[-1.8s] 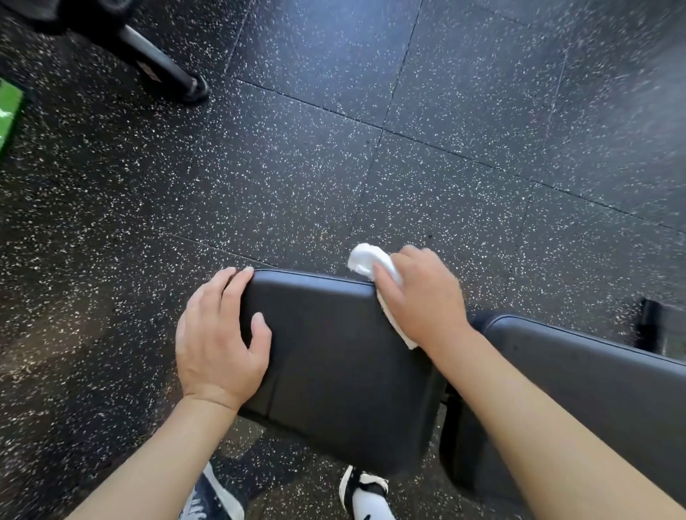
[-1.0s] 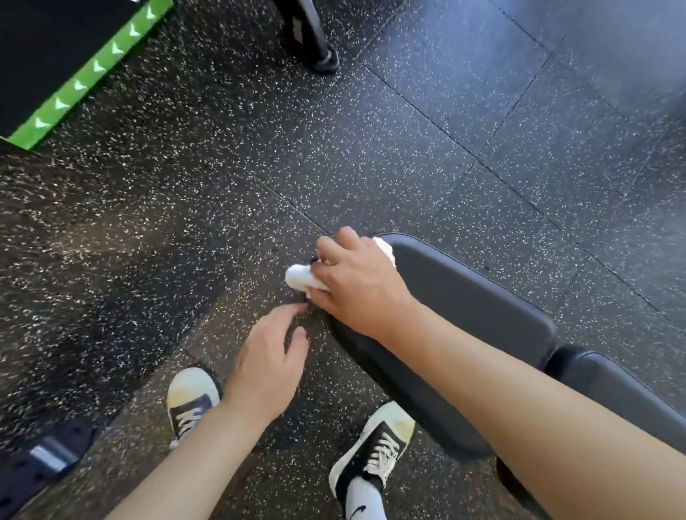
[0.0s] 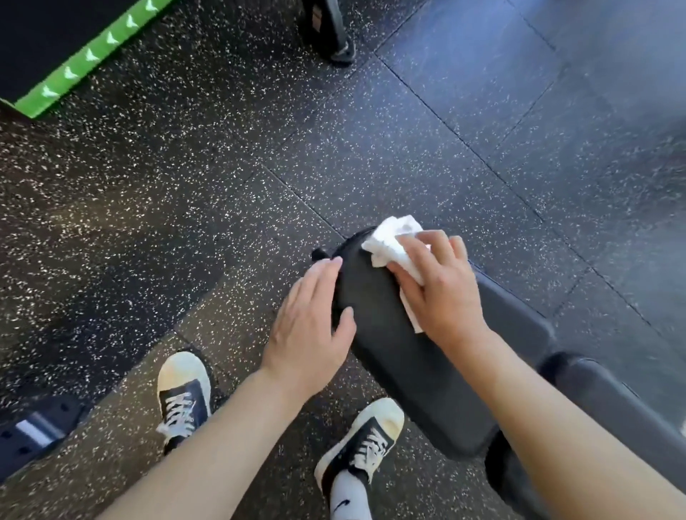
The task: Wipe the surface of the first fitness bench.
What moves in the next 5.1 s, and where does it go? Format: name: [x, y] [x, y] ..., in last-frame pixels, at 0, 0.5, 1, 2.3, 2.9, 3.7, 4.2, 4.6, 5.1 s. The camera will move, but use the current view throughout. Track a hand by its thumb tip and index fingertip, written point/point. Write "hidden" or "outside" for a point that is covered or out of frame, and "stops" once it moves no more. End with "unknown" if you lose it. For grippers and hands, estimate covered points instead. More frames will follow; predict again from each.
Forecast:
white cleaning cloth: [398, 251] [517, 315] [515, 382] [391, 397] [420, 429] [488, 462] [538, 463] [597, 353] [527, 451]
left hand: [348, 308]/[336, 259] [488, 305]/[488, 278] [501, 325]/[511, 289] [468, 380]/[511, 399] [469, 380]/[512, 399] [464, 375]/[511, 392] [460, 378]/[508, 394] [463, 383]/[508, 397] [547, 368]/[569, 370]
right hand: [397, 258]/[403, 239] [515, 333]/[529, 316] [502, 395]/[537, 381] [392, 394]/[403, 400] [420, 427]/[422, 426] [470, 463]/[490, 475] [523, 476]/[546, 476] [590, 374]/[597, 360] [517, 481]/[534, 455]

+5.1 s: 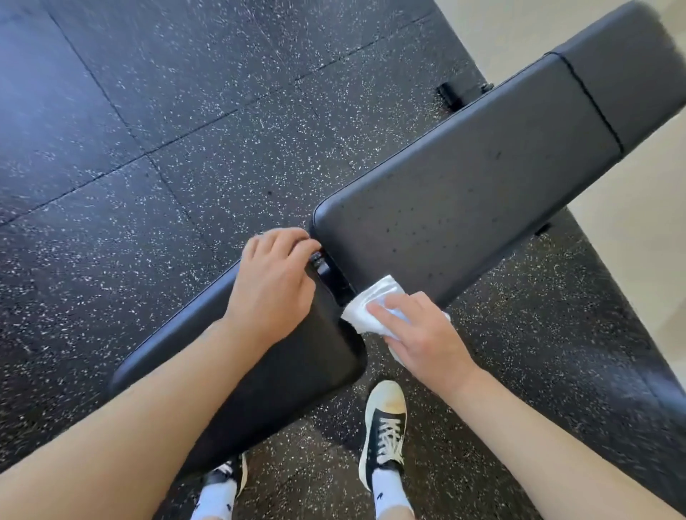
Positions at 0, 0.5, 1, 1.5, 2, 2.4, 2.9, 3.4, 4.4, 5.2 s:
white cleaning cloth: [373, 307] [336, 229] [350, 217] [408, 273] [342, 199] [372, 234] [396, 275] [401, 262] [453, 230] [367, 165]
left hand: [297, 275]/[311, 246] [297, 253]/[297, 250] [306, 253]/[300, 223] [306, 251]/[297, 223] [305, 253]/[299, 223] [306, 252]/[299, 222] [324, 260]/[318, 214] [353, 235]/[340, 193] [356, 235]/[336, 194] [353, 235]/[332, 198]
right hand: [392, 326]/[376, 305] [346, 237]/[341, 217] [358, 226]/[356, 209] [413, 286]/[415, 262] [351, 202]/[354, 203] [378, 235]/[379, 228] [399, 280]/[402, 263] [402, 274]/[408, 259] [456, 241]/[463, 226] [365, 167]/[383, 172]

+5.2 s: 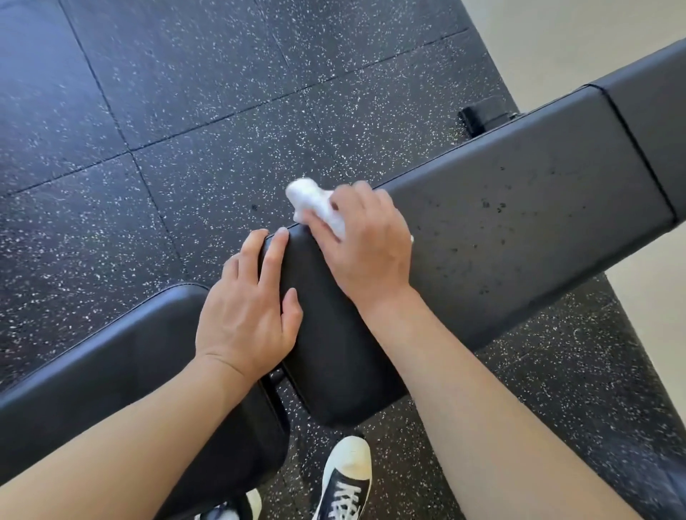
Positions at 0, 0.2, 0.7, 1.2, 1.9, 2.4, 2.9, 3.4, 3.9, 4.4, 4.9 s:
white cleaning cloth: [317, 205] [296, 201] [348, 228] [361, 322] [319, 186] [448, 328] [396, 209] [502, 301] [369, 194] [357, 191] [417, 163]
left hand: [292, 290]/[277, 237] [292, 289]/[277, 237] [291, 290]/[277, 235] [291, 289]/[276, 235] [292, 290]/[276, 238] [343, 256]/[329, 217] [349, 258]/[327, 216] [348, 259]/[327, 216] [347, 261]/[326, 218] stops
right hand: [313, 206]/[340, 214] [300, 196]/[325, 210] [352, 227]/[370, 239] [364, 326]/[378, 333] [321, 184]/[345, 199] [447, 331]/[453, 334] [399, 213]/[414, 225] [501, 304]/[513, 318] [373, 204]/[386, 207] [366, 201]/[382, 200] [416, 174]/[432, 180]

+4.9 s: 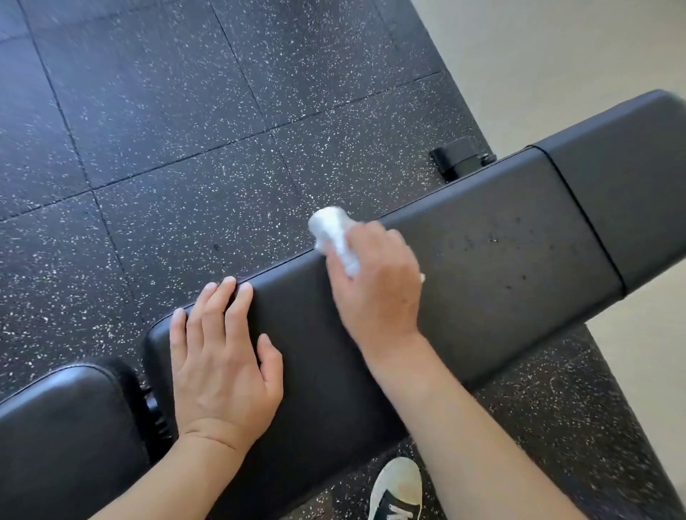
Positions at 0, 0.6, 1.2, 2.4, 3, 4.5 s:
white cleaning cloth: [336, 235] [318, 303] [379, 309] [388, 376] [390, 353] [403, 248]
left hand: [259, 337]/[237, 291] [259, 336]/[235, 291] [259, 338]/[236, 291] [350, 317]/[357, 267] stops
right hand: [334, 246]/[351, 253] [314, 310]/[326, 318] [379, 315]/[387, 320] [396, 380]/[391, 390] [400, 361]/[392, 365] [410, 256]/[422, 259]

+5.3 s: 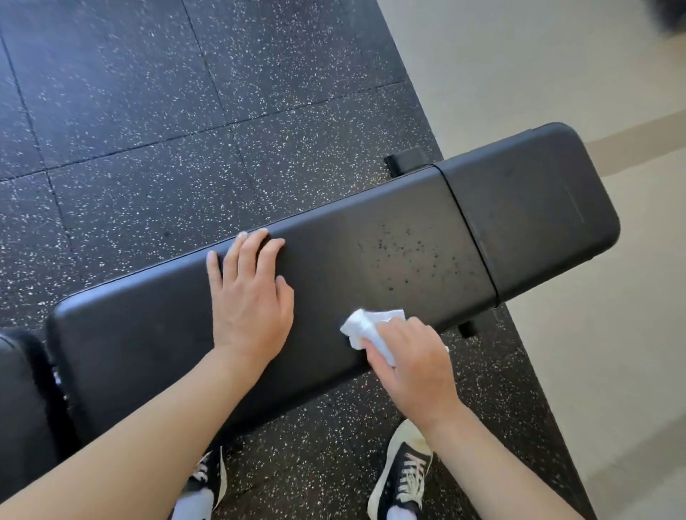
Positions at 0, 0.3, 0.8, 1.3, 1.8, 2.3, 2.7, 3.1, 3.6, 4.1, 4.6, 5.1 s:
white cleaning cloth: [371, 329] [332, 271] [415, 294] [330, 213] [367, 216] [338, 218] [244, 204] [398, 166] [390, 188] [251, 185] [373, 307] [447, 245]
left hand: [275, 279]/[272, 244] [281, 281]/[273, 245] [278, 283]/[271, 244] [282, 282]/[271, 244] [279, 282]/[272, 244] [280, 282]/[273, 244] [281, 280]/[265, 249] [280, 282]/[265, 242] [281, 281]/[266, 242] [282, 283]/[268, 244] [321, 303]/[342, 293] [390, 264]/[399, 229]
right hand: [378, 337]/[385, 343] [337, 280]/[339, 285] [415, 296]/[423, 307] [340, 221]/[349, 226] [372, 222]/[380, 228] [346, 222]/[347, 220] [249, 210]/[262, 210] [401, 169]/[413, 182] [393, 192]/[402, 200] [251, 190]/[269, 193] [375, 311]/[384, 320] [455, 255]/[459, 257]

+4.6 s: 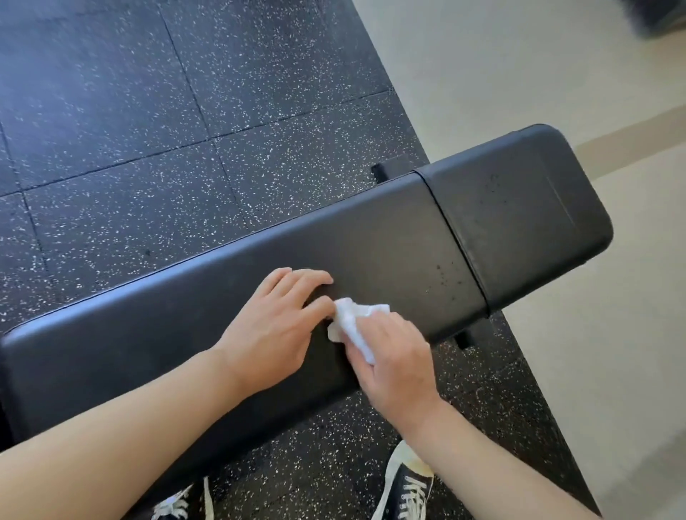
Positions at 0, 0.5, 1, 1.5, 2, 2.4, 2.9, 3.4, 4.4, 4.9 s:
white cleaning cloth: [353, 324] [430, 254] [385, 158] [435, 267] [395, 182] [398, 253] [232, 307] [262, 222] [400, 311] [373, 361]
left hand: [296, 322]/[320, 309] [371, 276]/[380, 239] [370, 275]/[377, 236] [368, 276]/[381, 236] [369, 276]/[378, 238] [362, 279]/[375, 239] [184, 363]/[198, 315] [184, 364]/[198, 315] [317, 317]/[347, 285] [403, 290]/[435, 267]
right hand: [355, 328]/[365, 338] [439, 265]/[443, 266] [390, 162]/[393, 163] [443, 267]/[446, 282] [400, 187]/[407, 196] [403, 258]/[408, 273] [243, 311]/[253, 319] [274, 233]/[277, 233] [409, 315]/[409, 317] [370, 367]/[364, 370]

